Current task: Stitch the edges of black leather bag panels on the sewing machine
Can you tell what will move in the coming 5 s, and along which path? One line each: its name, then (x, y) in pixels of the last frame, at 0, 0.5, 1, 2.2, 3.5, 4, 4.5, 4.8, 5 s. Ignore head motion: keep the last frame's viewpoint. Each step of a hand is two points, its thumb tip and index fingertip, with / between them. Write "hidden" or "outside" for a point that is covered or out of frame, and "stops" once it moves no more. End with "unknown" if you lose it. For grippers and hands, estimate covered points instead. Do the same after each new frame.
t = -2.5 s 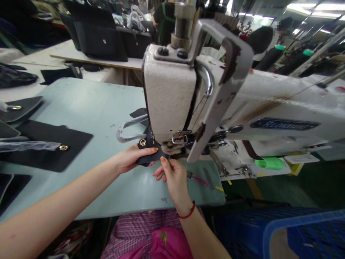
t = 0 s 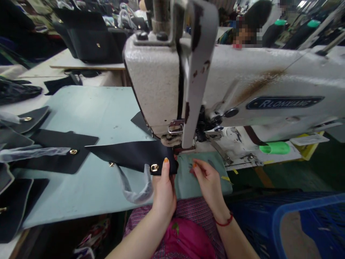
black leather bag panel with wrapped handle: (136, 155) (137, 158) (137, 158) (136, 155) (138, 164) (138, 166) stops
pink thread snips: (192, 170) (188, 170) (184, 169) (202, 180) stops
left hand: (170, 158)/(166, 153) (135, 141)/(145, 132) unknown
right hand: (195, 164)/(192, 161) (204, 169)/(201, 167) (178, 172)/(178, 168) (170, 162)/(168, 166) (171, 152)/(176, 164) (171, 170)/(171, 180) (171, 168)/(169, 181) stops

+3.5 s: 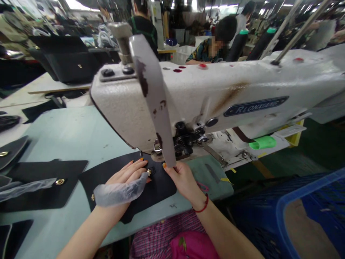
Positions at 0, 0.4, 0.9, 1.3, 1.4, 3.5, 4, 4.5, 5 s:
black leather bag panel with wrapped handle: (132, 183) (133, 185) (132, 187) (131, 187) (130, 187) (142, 168) (129, 172) (130, 174) (128, 171)
left hand: (146, 179)/(146, 172) (146, 175)/(144, 167) (144, 170)/(143, 165) (145, 170)/(143, 165) (145, 172)/(143, 166) (144, 172)/(141, 172) (160, 163)/(162, 177) (160, 165)/(162, 172) (160, 160)/(155, 171)
right hand: (165, 164)/(172, 176) (168, 183)/(169, 194) (167, 181)/(167, 195) (168, 181)/(166, 195) (168, 180)/(166, 195) (161, 160)/(163, 176) (162, 161)/(163, 177) (164, 164)/(167, 176) (170, 193)/(170, 203)

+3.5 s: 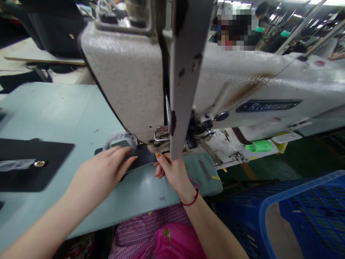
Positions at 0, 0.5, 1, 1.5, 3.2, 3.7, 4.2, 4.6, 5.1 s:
black leather bag panel with wrapped handle: (135, 158) (120, 161) (121, 164) (119, 160) (121, 183) (145, 204) (152, 203) (158, 211) (157, 213)
left hand: (137, 163)/(134, 162) (154, 155)/(155, 170) (154, 157)/(155, 165) (155, 151)/(148, 162) unknown
right hand: (157, 152)/(157, 169) (157, 153)/(157, 169) (159, 157)/(161, 169) (161, 186)/(160, 196) (146, 158)/(148, 174) (153, 162)/(159, 174) (161, 187)/(163, 193) (159, 201)/(158, 197) (163, 200)/(161, 207)

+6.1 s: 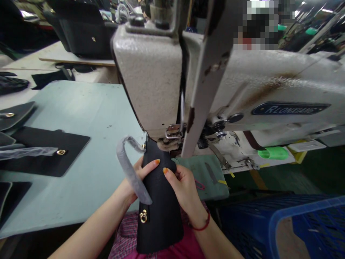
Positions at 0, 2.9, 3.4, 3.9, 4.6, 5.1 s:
black leather bag panel with wrapped handle: (160, 193) (139, 163) (145, 168) (152, 173) (153, 168) (152, 164)
right hand: (165, 170)/(166, 178) (165, 153)/(158, 162) (154, 170)/(148, 180) (165, 161)/(169, 175) (164, 164)/(172, 178) (164, 160)/(170, 174)

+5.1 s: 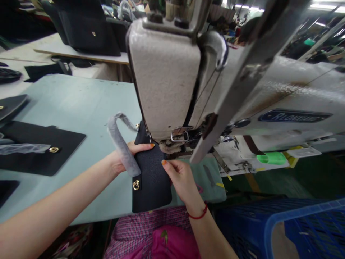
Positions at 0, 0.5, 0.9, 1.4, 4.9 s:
left hand: (154, 148)/(158, 140) (154, 146)/(159, 142) (155, 146)/(157, 142) (158, 159)/(157, 152) (156, 176)/(157, 179)
right hand: (164, 161)/(169, 176) (163, 160)/(169, 175) (164, 164)/(163, 174) (178, 156)/(182, 165) (168, 174)/(162, 189)

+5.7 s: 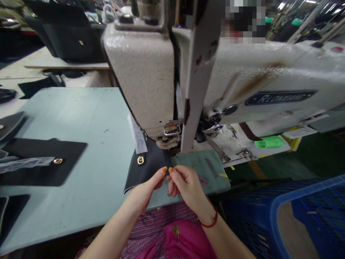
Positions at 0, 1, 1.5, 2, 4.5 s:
black leather bag panel with wrapped handle: (151, 160) (141, 155) (136, 152) hidden (128, 172)
right hand: (170, 168)/(167, 181) (166, 180)/(163, 190) (166, 181)/(164, 192) (177, 169)/(171, 169) (168, 163)/(167, 180)

